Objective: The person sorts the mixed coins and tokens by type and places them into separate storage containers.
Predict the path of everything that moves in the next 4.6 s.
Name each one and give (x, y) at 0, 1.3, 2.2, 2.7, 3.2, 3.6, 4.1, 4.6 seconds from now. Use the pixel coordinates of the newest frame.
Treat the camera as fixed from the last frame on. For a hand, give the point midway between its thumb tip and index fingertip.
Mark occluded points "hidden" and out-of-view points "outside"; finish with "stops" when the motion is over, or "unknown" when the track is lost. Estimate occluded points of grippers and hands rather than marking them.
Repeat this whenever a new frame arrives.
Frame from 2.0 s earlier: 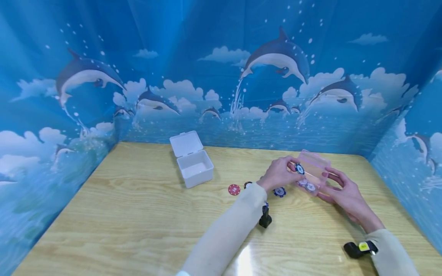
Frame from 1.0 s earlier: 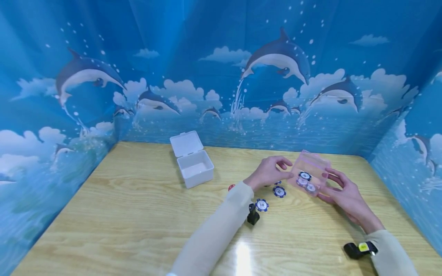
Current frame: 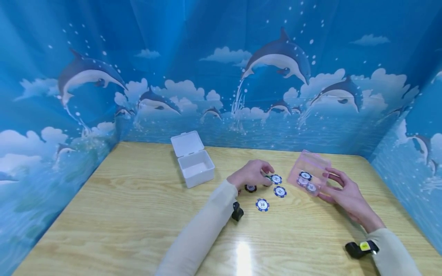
green poker chip: (268, 177) (265, 179) (265, 178) (266, 172) (274, 168) (280, 166) (286, 167) (292, 168)
left hand: (273, 179) (268, 179) (267, 180) (268, 175) (275, 171) (281, 169) (288, 168) (293, 169)

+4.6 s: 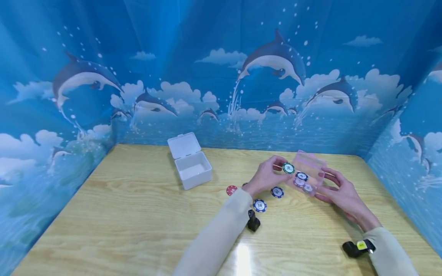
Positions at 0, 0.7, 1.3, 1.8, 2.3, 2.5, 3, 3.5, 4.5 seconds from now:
green poker chip: (289, 168) (293, 169) (298, 183) stops
left hand: (290, 170) (295, 171) (295, 172) (289, 168) (276, 170) (275, 170) (274, 176) (275, 179) (269, 178)

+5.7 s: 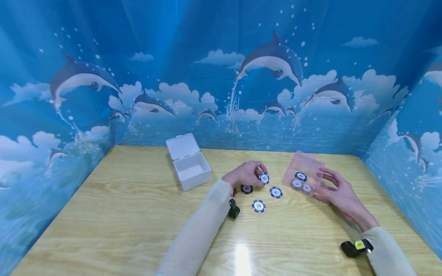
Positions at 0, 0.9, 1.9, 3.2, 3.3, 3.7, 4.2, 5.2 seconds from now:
blue poker chip: (264, 178) (263, 180) (265, 170) (283, 168) (286, 168) (293, 168) (293, 169) (292, 178)
left hand: (266, 181) (266, 182) (268, 172) (287, 170) (289, 170) (296, 171) (298, 171) (289, 172)

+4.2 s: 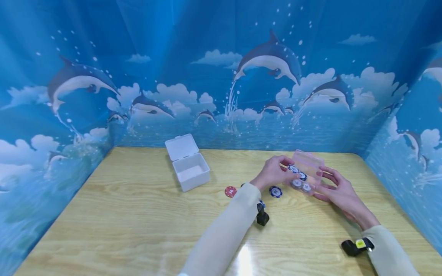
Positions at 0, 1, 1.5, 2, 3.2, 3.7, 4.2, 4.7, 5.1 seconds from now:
blue poker chip: (293, 169) (291, 178) stops
left hand: (297, 170) (288, 172) (276, 170) (265, 171) (251, 189) stops

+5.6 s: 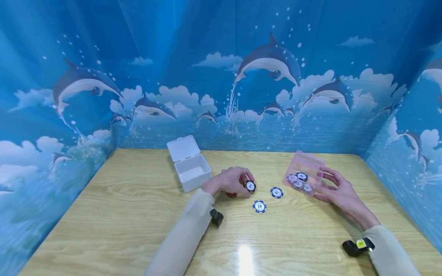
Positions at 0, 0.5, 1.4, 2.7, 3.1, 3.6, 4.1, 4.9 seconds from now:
black poker chip: (250, 186) (257, 176) (271, 175) (292, 170) (294, 171) (293, 175) stops
left hand: (252, 189) (259, 180) (274, 178) (295, 172) (298, 173) (297, 173) (292, 172) (281, 184)

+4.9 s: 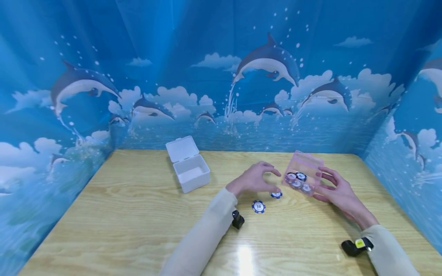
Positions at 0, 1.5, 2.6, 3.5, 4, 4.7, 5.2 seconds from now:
blue poker chip: (276, 194) (276, 192) (274, 194) (280, 180) (287, 173) (293, 170) (292, 173)
left hand: (280, 184) (277, 194) (275, 196) (283, 182) (290, 175) (296, 172) (295, 172)

